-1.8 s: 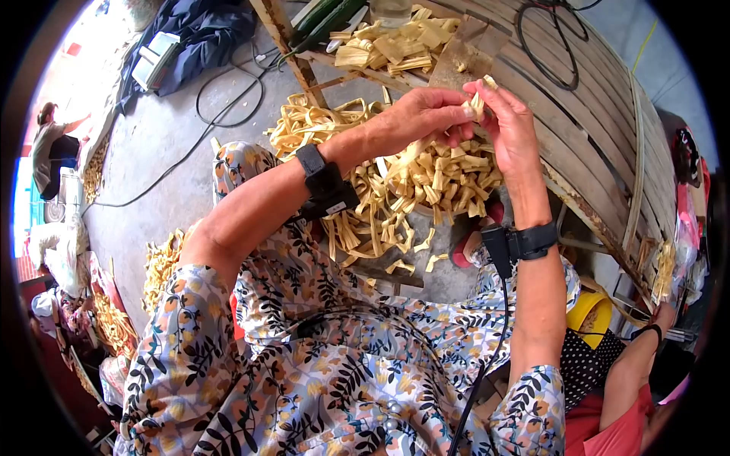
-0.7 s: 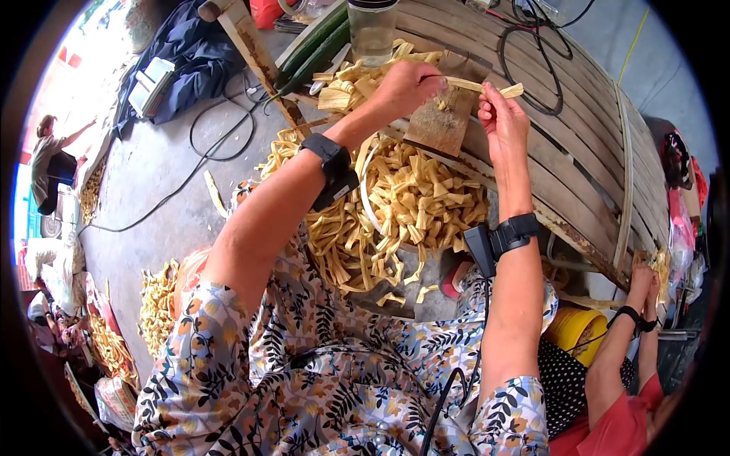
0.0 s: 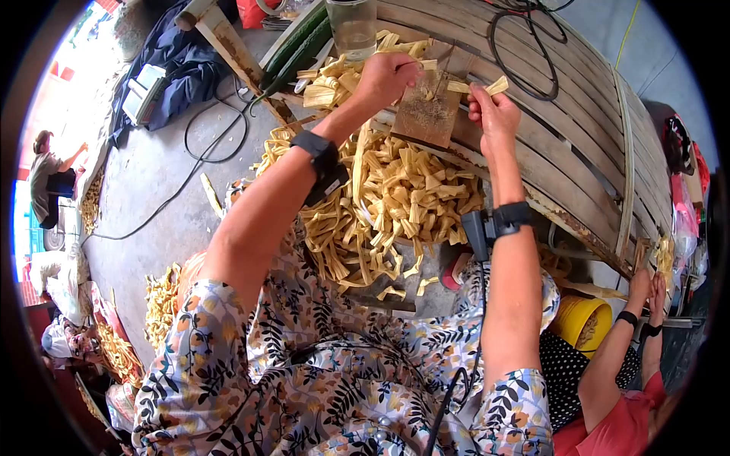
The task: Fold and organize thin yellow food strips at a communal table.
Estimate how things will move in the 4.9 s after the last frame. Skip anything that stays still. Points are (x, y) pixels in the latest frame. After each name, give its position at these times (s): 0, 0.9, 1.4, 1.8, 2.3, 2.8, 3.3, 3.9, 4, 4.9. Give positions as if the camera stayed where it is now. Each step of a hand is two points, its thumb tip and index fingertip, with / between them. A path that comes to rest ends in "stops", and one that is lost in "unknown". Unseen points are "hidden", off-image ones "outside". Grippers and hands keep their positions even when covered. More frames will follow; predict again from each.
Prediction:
long yellow tofu skin strip: (363, 142) (429, 163) (409, 178) (429, 145) (417, 148) (440, 140) (440, 142) (413, 146) (418, 147) (394, 124)
left hand: (419, 70)/(421, 77) (407, 162)/(407, 152) (423, 163)/(433, 187) (416, 133)/(421, 141) (418, 148)/(416, 139) (432, 148)/(432, 154) (427, 152)/(436, 164) (406, 149)/(412, 169) (408, 149)/(415, 169) (384, 95)/(404, 94)
right hand: (474, 83)/(471, 91) (437, 158)/(434, 161) (416, 163)/(410, 147) (427, 147)/(433, 141) (416, 159)/(419, 158) (470, 119)/(466, 119) (479, 115)/(475, 117) (476, 126)/(473, 124) (474, 129)/(467, 125) (399, 172)/(392, 154)

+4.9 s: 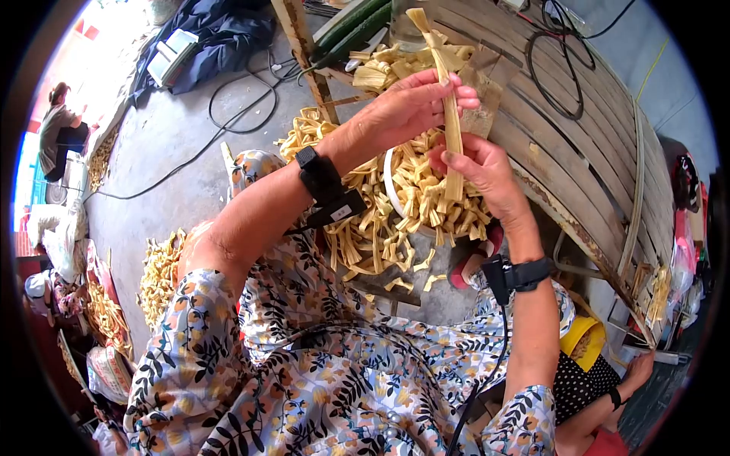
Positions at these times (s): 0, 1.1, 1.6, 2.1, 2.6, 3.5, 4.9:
long yellow tofu skin strip: (449, 108) (477, 128) (485, 115) (497, 122) (498, 126) (500, 133) (451, 155)
left hand: (445, 80)/(462, 83) (456, 131)/(498, 119) (465, 110)/(476, 99) (481, 122)/(496, 103) (484, 156)/(481, 150) (481, 115)/(478, 105) (465, 124)/(460, 153)
right hand: (449, 153)/(440, 137) (474, 132)/(466, 138) (506, 129)/(504, 143) (511, 134)/(503, 138) (490, 154)/(471, 154) (527, 190)/(524, 186) (500, 150)/(489, 143)

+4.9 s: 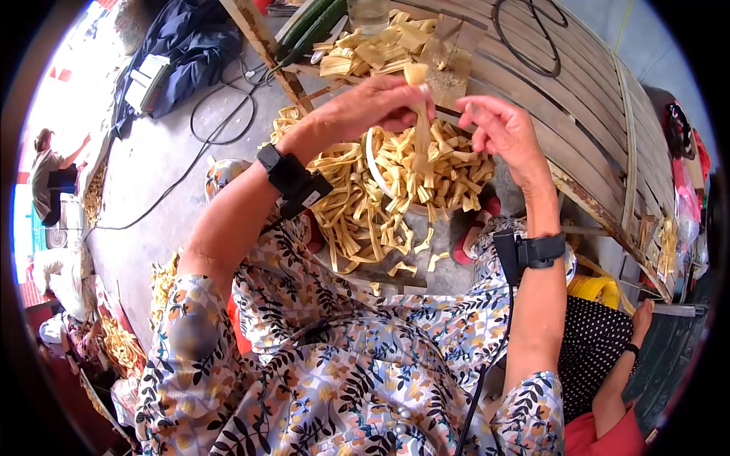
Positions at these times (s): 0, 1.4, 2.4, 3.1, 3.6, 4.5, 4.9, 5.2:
long yellow tofu skin strip: (421, 123) (426, 96) (446, 36) (438, 84) hidden hidden hidden hidden
left hand: (429, 89)/(430, 120) (412, 76)/(415, 83) (431, 27)/(433, 28) (406, 44)/(433, 75) (416, 125)/(414, 135) (320, 169)/(320, 165) (321, 174)/(318, 164) (312, 183)/(311, 178)
right hand: (471, 109)/(461, 106) (442, 128)/(440, 114) (472, 43)/(473, 40) (475, 91)/(458, 87) (450, 143)/(448, 125) (445, 135)/(440, 124) (448, 143)/(442, 136) (442, 140)/(439, 132)

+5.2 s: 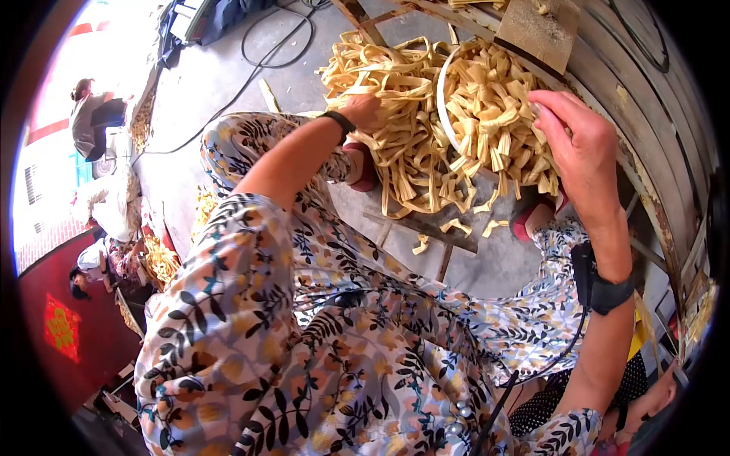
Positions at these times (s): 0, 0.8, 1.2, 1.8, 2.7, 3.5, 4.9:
long yellow tofu skin strip: hidden (410, 92) (474, 108) (476, 182) (528, 107) (550, 124) (544, 103)
left hand: (373, 117)/(372, 110) (411, 51)/(421, 69) outside (442, 165)/(434, 169) (488, 102)/(495, 96) (519, 97)/(523, 126) (531, 96)/(530, 118)
right hand: (542, 112)/(539, 99) (451, 143)/(446, 106) (489, 204)/(477, 206) (493, 210)/(490, 215) (561, 122)/(547, 115) (540, 140)/(507, 113) (592, 93)/(588, 87)

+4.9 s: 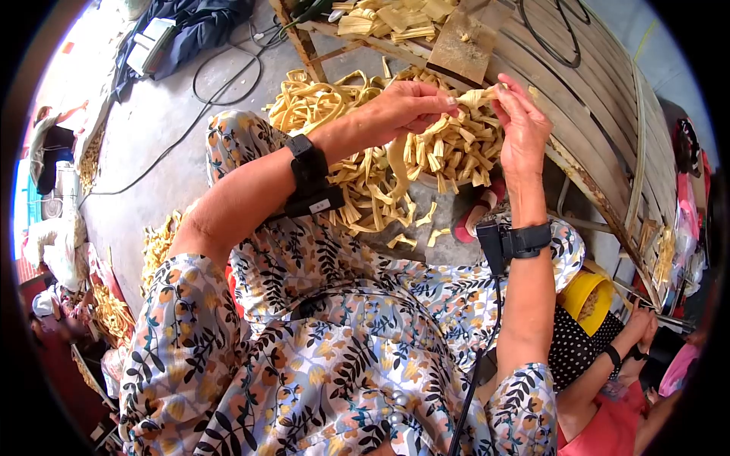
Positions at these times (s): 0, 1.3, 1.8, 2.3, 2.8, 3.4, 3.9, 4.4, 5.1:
long yellow tofu skin strip: (465, 103) (470, 10) (398, 64) (478, 90) (396, 126) (406, 82) (487, 72) (477, 70) (464, 69)
left hand: (455, 96)/(456, 116) (455, 6)/(451, 11) (445, 25)/(448, 28) (470, 96)/(476, 81) (456, 89)/(457, 83) (482, 50)/(490, 64) (482, 84)/(500, 93) (471, 73)/(446, 82) (456, 67)/(461, 83)
right hand: (503, 89)/(499, 86) (505, 18)/(503, 20) (497, 50)/(497, 51) (483, 67)/(475, 71) (492, 110)/(489, 114) (522, 82)/(487, 58) (486, 55)/(479, 37) (479, 79)/(476, 80) (502, 64)/(495, 62)

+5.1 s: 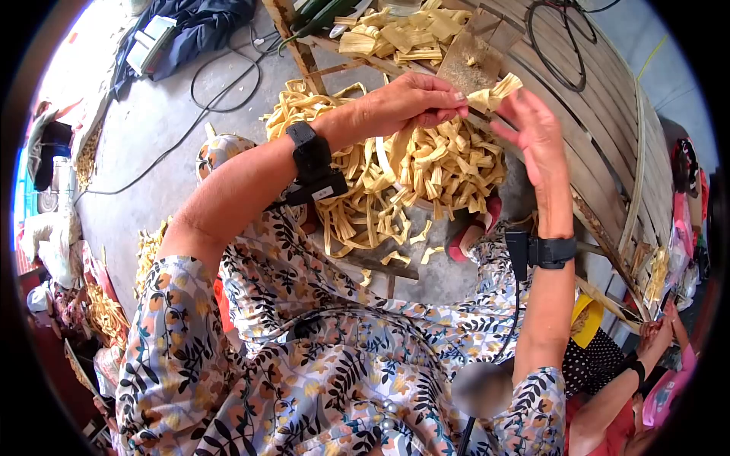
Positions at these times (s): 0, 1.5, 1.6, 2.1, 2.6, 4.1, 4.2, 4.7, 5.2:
long yellow tofu skin strip: (470, 100) (405, 64) (408, 71) (480, 92) (474, 89) (501, 111) (526, 101) (485, 123) (489, 112)
short yellow tofu skin knot: hidden (525, 59) (523, 68) (495, 110) (495, 113) hidden hidden hidden hidden
left hand: (463, 98)/(466, 115) (463, 23)/(460, 34) (459, 28)/(459, 42) (481, 112)/(468, 120) (467, 100)/(463, 112) (466, 88)/(457, 107) (470, 95)/(461, 117) (479, 120)/(489, 152) (489, 113)/(474, 112)
right hand: (510, 97)/(503, 92) (525, 57)/(520, 64) (531, 63)/(519, 73) (508, 95)/(499, 102) (514, 103)/(504, 103) (517, 134)/(472, 129) (538, 122)/(486, 103) (470, 123)/(472, 98) (479, 118)/(478, 116)

